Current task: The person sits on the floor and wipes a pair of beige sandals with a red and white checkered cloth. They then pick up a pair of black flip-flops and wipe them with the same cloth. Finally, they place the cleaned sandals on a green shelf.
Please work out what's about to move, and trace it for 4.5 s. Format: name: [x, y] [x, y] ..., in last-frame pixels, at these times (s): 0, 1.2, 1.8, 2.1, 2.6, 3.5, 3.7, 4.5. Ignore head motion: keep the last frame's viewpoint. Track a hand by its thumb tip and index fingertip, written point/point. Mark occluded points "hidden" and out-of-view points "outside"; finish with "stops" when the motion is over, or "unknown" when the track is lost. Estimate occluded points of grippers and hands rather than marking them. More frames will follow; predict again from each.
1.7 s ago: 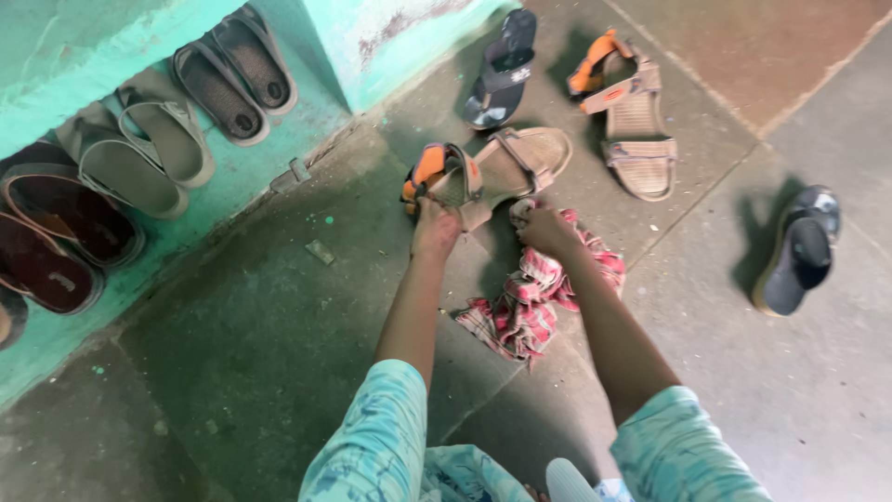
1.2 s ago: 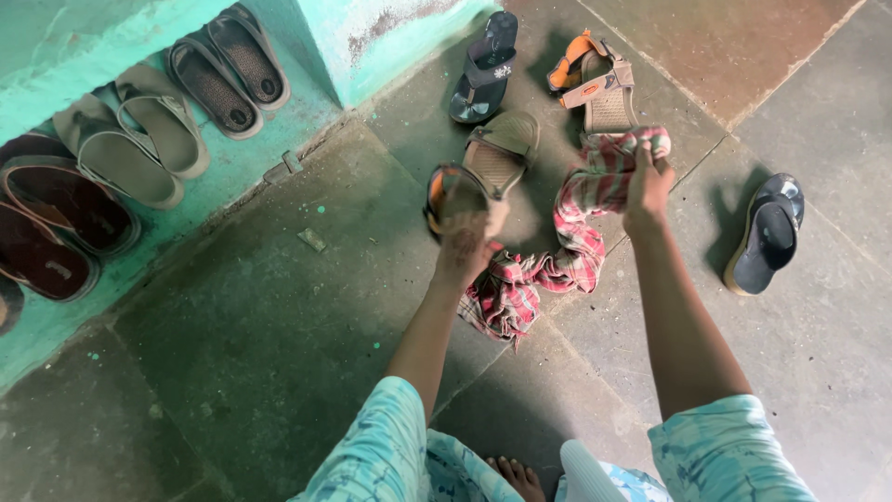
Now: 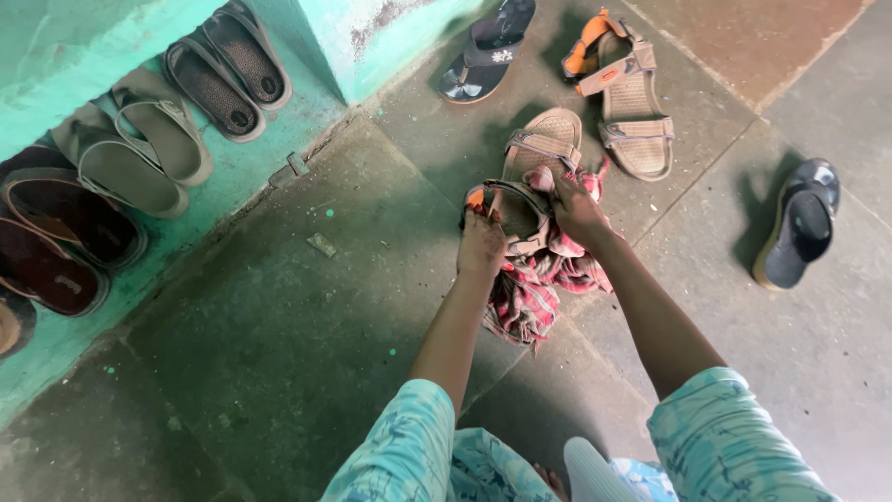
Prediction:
beige sandal with orange heel strap: [527, 179] [508, 164] [505, 157] [508, 150] [511, 154] [418, 177] [406, 183] [427, 173]
red and white checkered cloth: [544, 276] [546, 283] [538, 289] [536, 288] [534, 278] [537, 271] [538, 222] [562, 264]
left hand: [506, 238]/[491, 214] [477, 132]/[481, 137] [481, 131]/[488, 149] [483, 138]/[488, 154] [496, 146]/[490, 167] [408, 236]/[398, 208] [404, 234]/[400, 211] [423, 250]/[417, 207]
right hand: [553, 198]/[555, 173] [555, 186]/[581, 162] [495, 240]/[505, 210] [501, 244]/[487, 225] [546, 243]/[540, 227] [566, 125]/[571, 107] [427, 195]/[412, 179] [615, 184]/[604, 176]

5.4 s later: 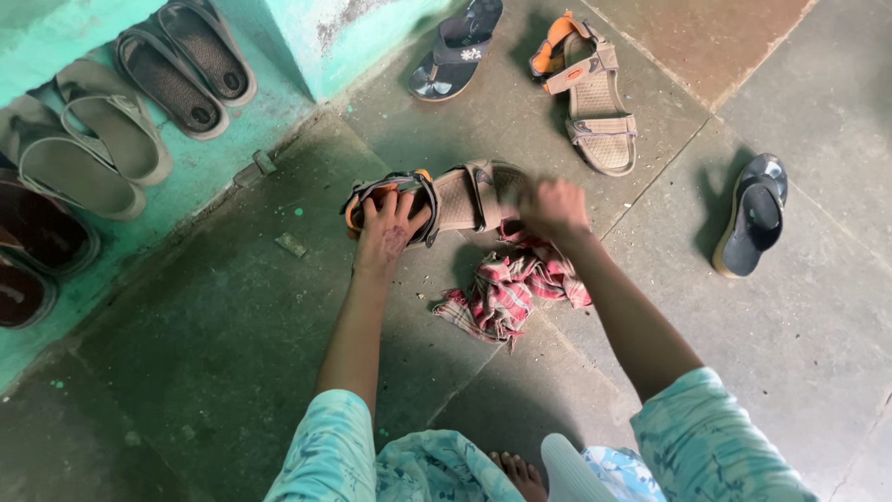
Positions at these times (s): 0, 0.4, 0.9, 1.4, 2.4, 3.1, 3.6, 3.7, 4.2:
beige sandal with orange heel strap: [443, 201] [445, 198] [439, 187] [436, 191] [422, 195] [441, 186] stops
red and white checkered cloth: [516, 283] [521, 280] [515, 286] [519, 280] [507, 258] [517, 280] [526, 257] [530, 251] [499, 282]
right hand: [524, 197]/[529, 186] [504, 223]/[513, 218] [500, 239]/[507, 236] [470, 166]/[463, 144] [473, 169]/[455, 147] [470, 262]/[448, 243] [451, 200]/[432, 160] [451, 221]/[443, 185] [467, 215]/[465, 217]

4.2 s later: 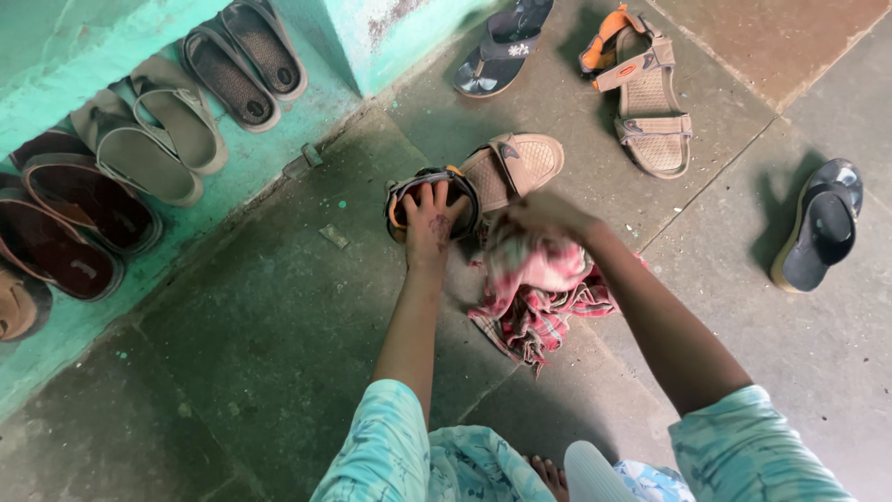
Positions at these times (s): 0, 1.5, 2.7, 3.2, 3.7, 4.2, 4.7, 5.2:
beige sandal with orange heel strap: [477, 184] [467, 175] [459, 187] [478, 188] [484, 196] [454, 194] [473, 194] [468, 197]
red and white checkered cloth: [537, 286] [574, 272] [560, 285] [587, 269] [620, 271] [552, 264] [559, 271] [561, 277]
left hand: [442, 217]/[457, 190] [429, 209]/[437, 189] [428, 221]/[426, 200] [439, 221]/[435, 185] [450, 194]/[427, 193] [452, 203]/[448, 203] [453, 225]/[448, 199] [453, 215]/[450, 196]
right hand: [507, 217]/[505, 218] [531, 235]/[539, 238] [481, 185]/[476, 161] [654, 193]/[650, 185] [749, 133]/[759, 118] [509, 211]/[502, 181] [575, 232]/[588, 225] [513, 234]/[526, 173]

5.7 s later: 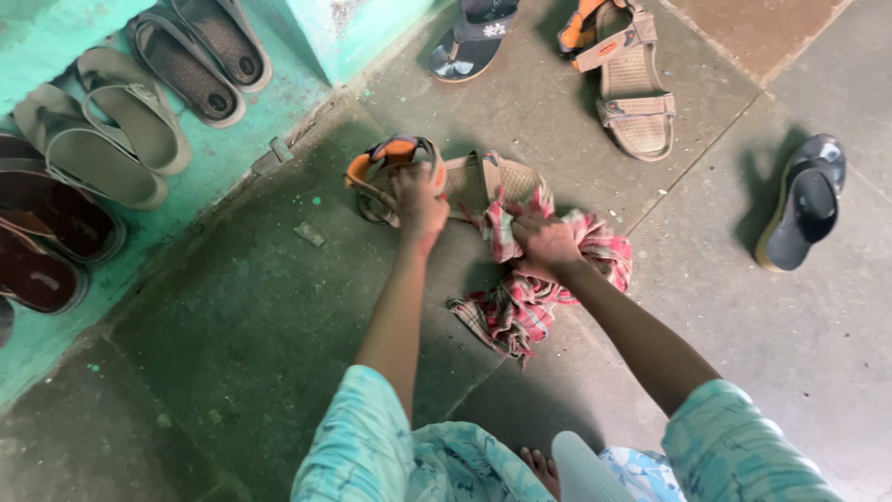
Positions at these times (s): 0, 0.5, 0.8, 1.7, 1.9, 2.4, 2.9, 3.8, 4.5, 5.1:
beige sandal with orange heel strap: [454, 185] [485, 146] [486, 141] [511, 153] [524, 148] [491, 178] [487, 173] [447, 195] [497, 177] [501, 184]
red and white checkered cloth: [537, 279] [601, 259] [541, 262] [547, 275] [545, 286] [546, 286] [540, 287] [574, 233] [618, 253] [618, 253]
left hand: [441, 195]/[428, 169] [480, 148]/[473, 141] [466, 136]/[461, 121] [479, 161]/[483, 146] [522, 179]/[518, 164] [475, 234]/[461, 214] [470, 203]/[461, 213] [475, 216]/[459, 208] [484, 204]/[472, 204] [495, 237]/[483, 225]
right hand: [519, 259]/[520, 226] [616, 127]/[680, 102] [504, 194]/[500, 155] [517, 179]/[507, 157] [543, 156]/[567, 113] [511, 206]/[502, 157] [556, 237]/[547, 222] [502, 208]/[464, 183] [676, 182]/[699, 157] [539, 188]/[561, 177]

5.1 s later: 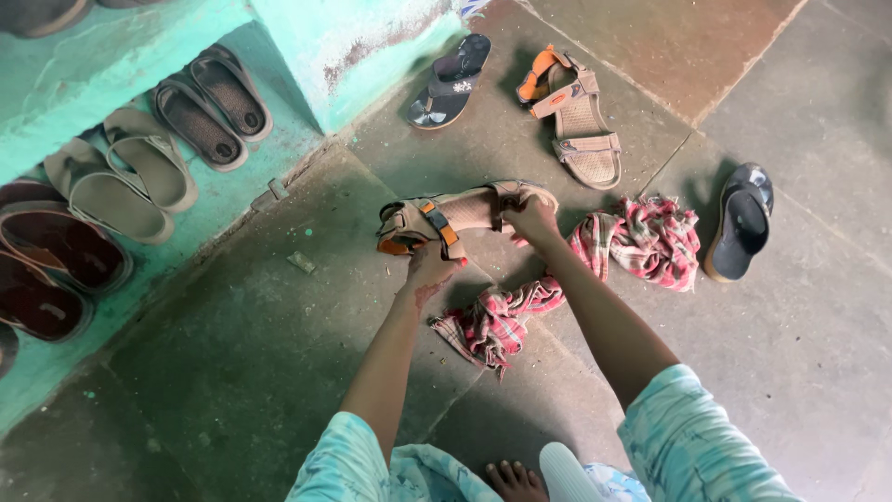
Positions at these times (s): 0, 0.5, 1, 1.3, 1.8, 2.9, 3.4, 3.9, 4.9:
beige sandal with orange heel strap: [468, 215] [471, 142] [468, 207] [438, 184] [380, 191] stops
beige sandal with orange heel strap: [576, 117] [576, 117] [576, 117] [576, 117] [565, 110] [480, 208] [477, 203] [453, 226] [475, 203]
red and white checkered cloth: [583, 265] [583, 265] [583, 265] [583, 265] [583, 265] [583, 265] [572, 268] [521, 251] [507, 247]
left hand: [465, 261]/[454, 252] [446, 201]/[429, 189] [451, 220]/[437, 212] [392, 189]/[389, 184] [436, 203]/[416, 181] [426, 231]/[420, 217] [460, 244]/[448, 219] [422, 231]/[423, 227] [418, 207]/[430, 231]
right hand: [501, 216]/[521, 207] [497, 154]/[522, 139] [495, 198]/[522, 188] [508, 173]/[523, 150] [570, 170]/[579, 134] [593, 188]/[609, 177] [628, 189]/[637, 191] [477, 218]/[464, 200] [460, 253]/[441, 222]

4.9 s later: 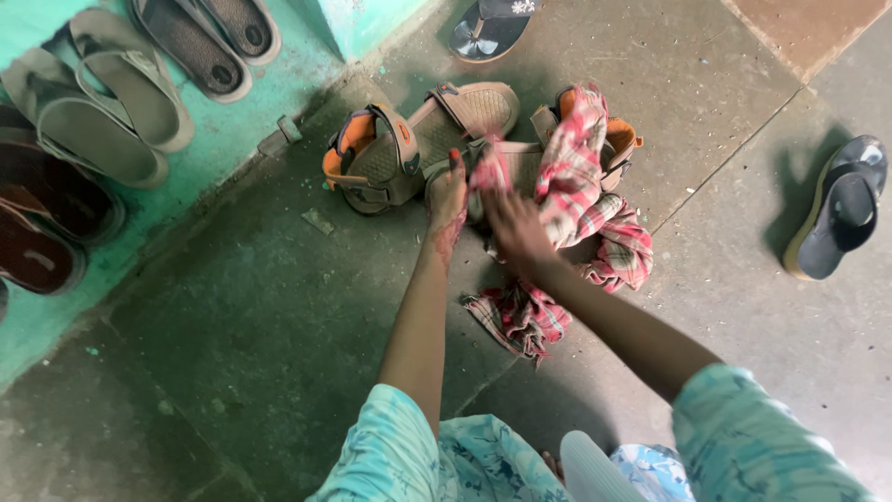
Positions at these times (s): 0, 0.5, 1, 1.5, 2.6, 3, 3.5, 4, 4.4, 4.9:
beige sandal with orange heel strap: [527, 165] [528, 163] [524, 163] [528, 162] [554, 172] [520, 177] [532, 174] [540, 181] [532, 183] [540, 188]
red and white checkered cloth: [569, 230] [574, 233] [558, 247] [564, 251] [527, 263] [531, 267] [527, 264] [536, 257] [539, 274] [596, 293]
left hand: [456, 160]/[466, 188] [482, 181]/[468, 174] [487, 195]/[467, 170] [483, 194]/[468, 168] [493, 154]/[497, 142] [438, 194]/[441, 183] [442, 199]/[438, 196] [412, 186]/[415, 172] [440, 215]/[427, 175] [478, 229]/[479, 176]
right hand: [505, 225]/[488, 188] [510, 184]/[506, 160] [534, 194]/[532, 169] [513, 217]/[515, 200] [541, 226]/[527, 221] [576, 157]/[572, 161] [469, 220]/[457, 189] [496, 162]/[498, 140] [475, 252]/[445, 228] [669, 185]/[649, 180]

